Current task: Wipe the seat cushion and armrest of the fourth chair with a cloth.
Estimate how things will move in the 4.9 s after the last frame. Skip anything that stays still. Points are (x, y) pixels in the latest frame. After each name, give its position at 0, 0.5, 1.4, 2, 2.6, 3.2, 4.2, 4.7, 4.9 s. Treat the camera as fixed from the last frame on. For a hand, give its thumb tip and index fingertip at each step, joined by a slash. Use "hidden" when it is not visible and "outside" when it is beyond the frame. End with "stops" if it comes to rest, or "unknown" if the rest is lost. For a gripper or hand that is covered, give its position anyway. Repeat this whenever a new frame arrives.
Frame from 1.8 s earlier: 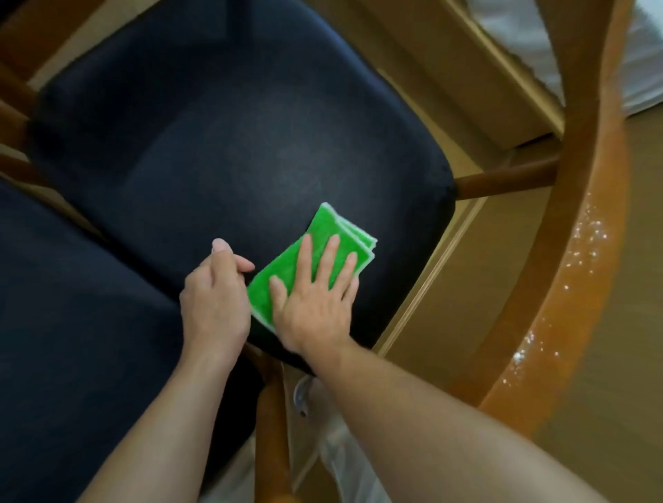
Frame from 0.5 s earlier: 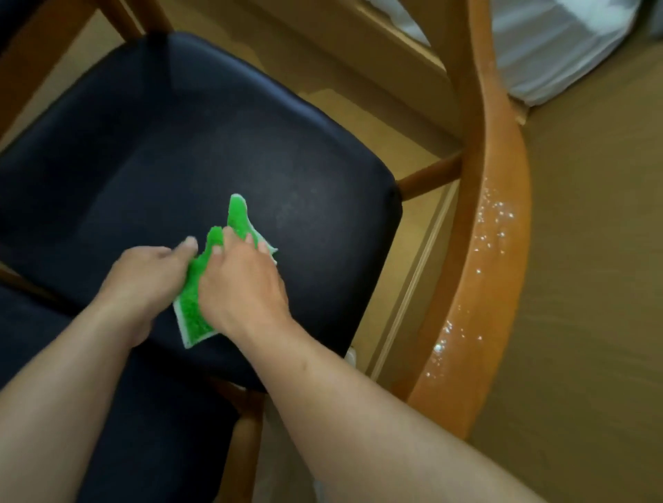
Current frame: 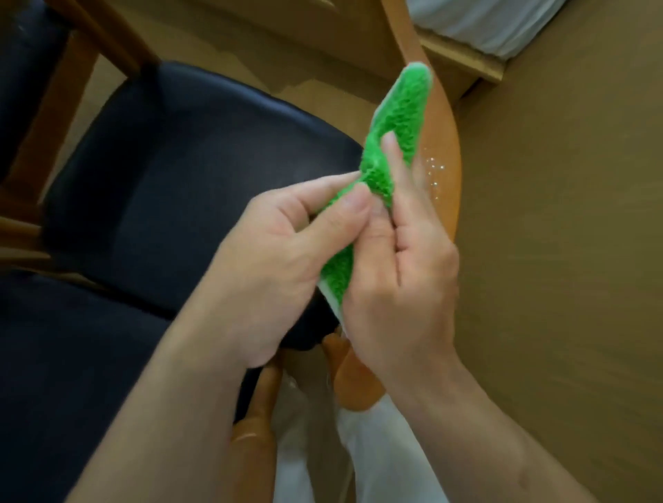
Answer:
green cleaning cloth: (375, 181) (400, 290) (419, 217) (380, 3) (420, 177) (406, 59) (383, 8) (381, 9) (385, 16)
right hand: (371, 196)/(388, 139) (368, 330)/(419, 292) (394, 241)/(427, 204) (366, 19)/outside (399, 212)/(422, 167) (403, 69)/(426, 41) (367, 33)/outside (367, 23)/outside (376, 79)/(402, 5)

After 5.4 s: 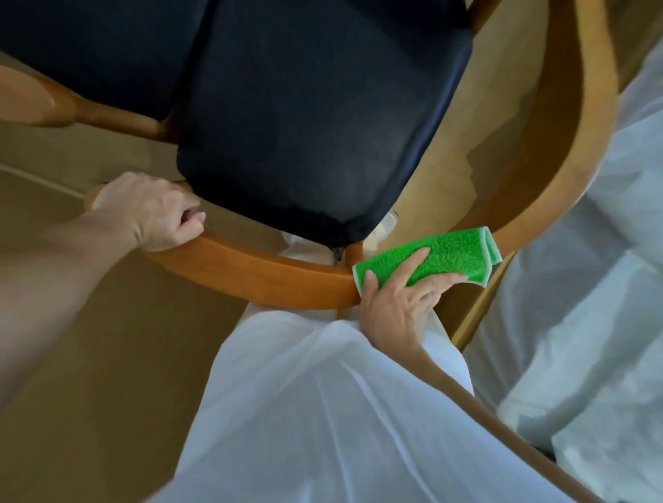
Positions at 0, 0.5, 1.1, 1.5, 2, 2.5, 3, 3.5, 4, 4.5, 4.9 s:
green cleaning cloth: (409, 263) (375, 265) (343, 270) (220, 190) (312, 215) (277, 284) (441, 256) (497, 204) (566, 23) outside outside
left hand: (205, 209)/(188, 218) (170, 205)/(83, 183) (152, 198)/(82, 218) (152, 200)/(82, 218) (152, 198)/(81, 221) (143, 201)/(78, 223) (376, 250)/(317, 242) (442, 231)/(421, 235) (570, 88)/(546, 130) outside outside

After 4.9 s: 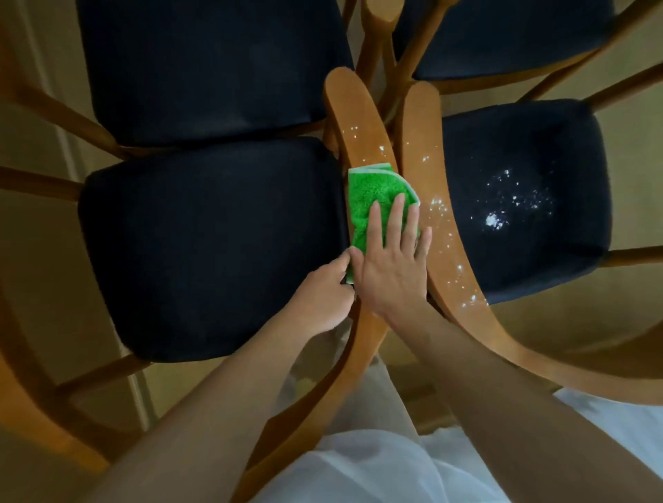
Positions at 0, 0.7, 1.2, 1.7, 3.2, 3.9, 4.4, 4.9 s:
green cleaning cloth: (380, 218) (375, 185) (355, 95) (368, 166) (540, 251) (424, 175) (421, 140) (421, 125)
left hand: (347, 284)/(353, 243) (353, 234)/(367, 238) (322, 216)/(306, 186) (319, 243)/(310, 217) (384, 236)/(348, 200) (364, 182)/(348, 192) (363, 183)/(358, 204) (365, 183)/(356, 205)
right hand: (356, 245)/(381, 205) (353, 222)/(368, 186) (326, 117)/(341, 69) (345, 199)/(357, 157) (541, 271)/(529, 229) (407, 181)/(416, 147) (403, 153)/(408, 118) (403, 134)/(412, 99)

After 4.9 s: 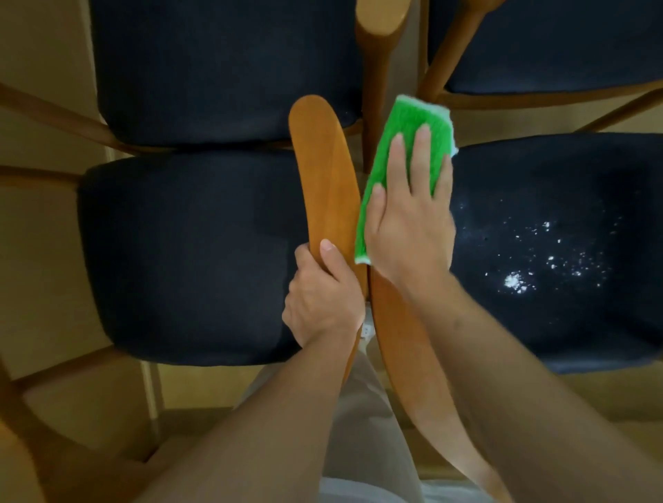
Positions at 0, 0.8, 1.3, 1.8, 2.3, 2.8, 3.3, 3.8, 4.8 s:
green cleaning cloth: (406, 176) (415, 340) (422, 368) (418, 390) (489, 482) (449, 437) (512, 493) (510, 270) (444, 308)
left hand: (320, 243)/(319, 257) (316, 240)/(316, 253) (315, 235)/(322, 247) (433, 309)/(408, 256) (452, 296)/(423, 254) (450, 298)/(416, 254) (449, 300)/(416, 254) (437, 296)/(411, 256) (436, 298)/(411, 252)
right hand: (378, 186)/(401, 140) (401, 348)/(424, 310) (392, 381)/(419, 343) (438, 376)/(433, 370) (486, 476)/(472, 436) (457, 392)/(432, 399) (497, 449)/(494, 470) (518, 225)/(529, 264) (425, 351)/(411, 315)

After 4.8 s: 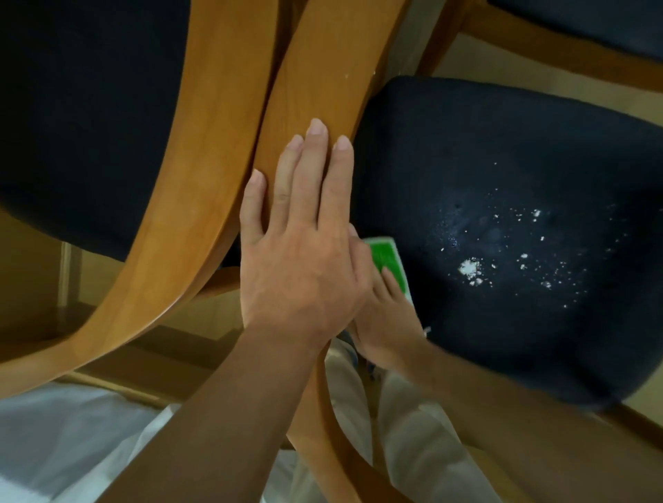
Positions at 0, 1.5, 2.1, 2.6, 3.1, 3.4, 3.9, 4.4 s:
green cleaning cloth: (381, 275) (354, 235) (476, 200) (393, 289) (542, 226) (521, 250) (571, 205) (462, 303)
left hand: (348, 224)/(329, 136) (348, 221)/(327, 139) (349, 224)/(329, 137) (365, 228)/(333, 143) (482, 222)/(482, 128) (433, 184)/(362, 154) (452, 203)/(355, 152) (451, 205)/(358, 154)
right hand: (342, 315)/(341, 269) (324, 267)/(326, 225) (450, 198)/(471, 159) (360, 304)/(381, 256) (510, 215)/(555, 186) (476, 242)/(517, 219) (535, 198)/(573, 169) (430, 309)/(448, 276)

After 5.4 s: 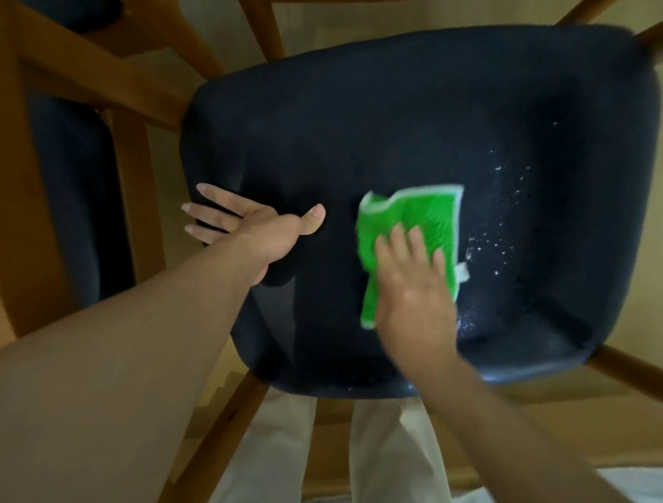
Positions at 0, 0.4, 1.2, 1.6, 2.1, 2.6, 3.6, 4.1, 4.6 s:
green cleaning cloth: (409, 257) (437, 214) (424, 190) (358, 351) (473, 168) (381, 271) (573, 129) (524, 253) (372, 182)
left hand: (328, 205)/(199, 189) (328, 204)/(199, 186) (328, 205)/(198, 187) (328, 206)/(198, 188) (328, 205)/(201, 187) (331, 207)/(199, 189) (321, 204)/(223, 195) (317, 208)/(229, 204) (330, 209)/(199, 193)
right hand: (399, 281)/(388, 243) (422, 234)/(416, 198) (394, 207)/(404, 163) (326, 380)/(329, 330) (417, 183)/(463, 142) (356, 298)/(355, 250) (524, 148)/(568, 103) (476, 264)/(512, 221) (335, 213)/(340, 161)

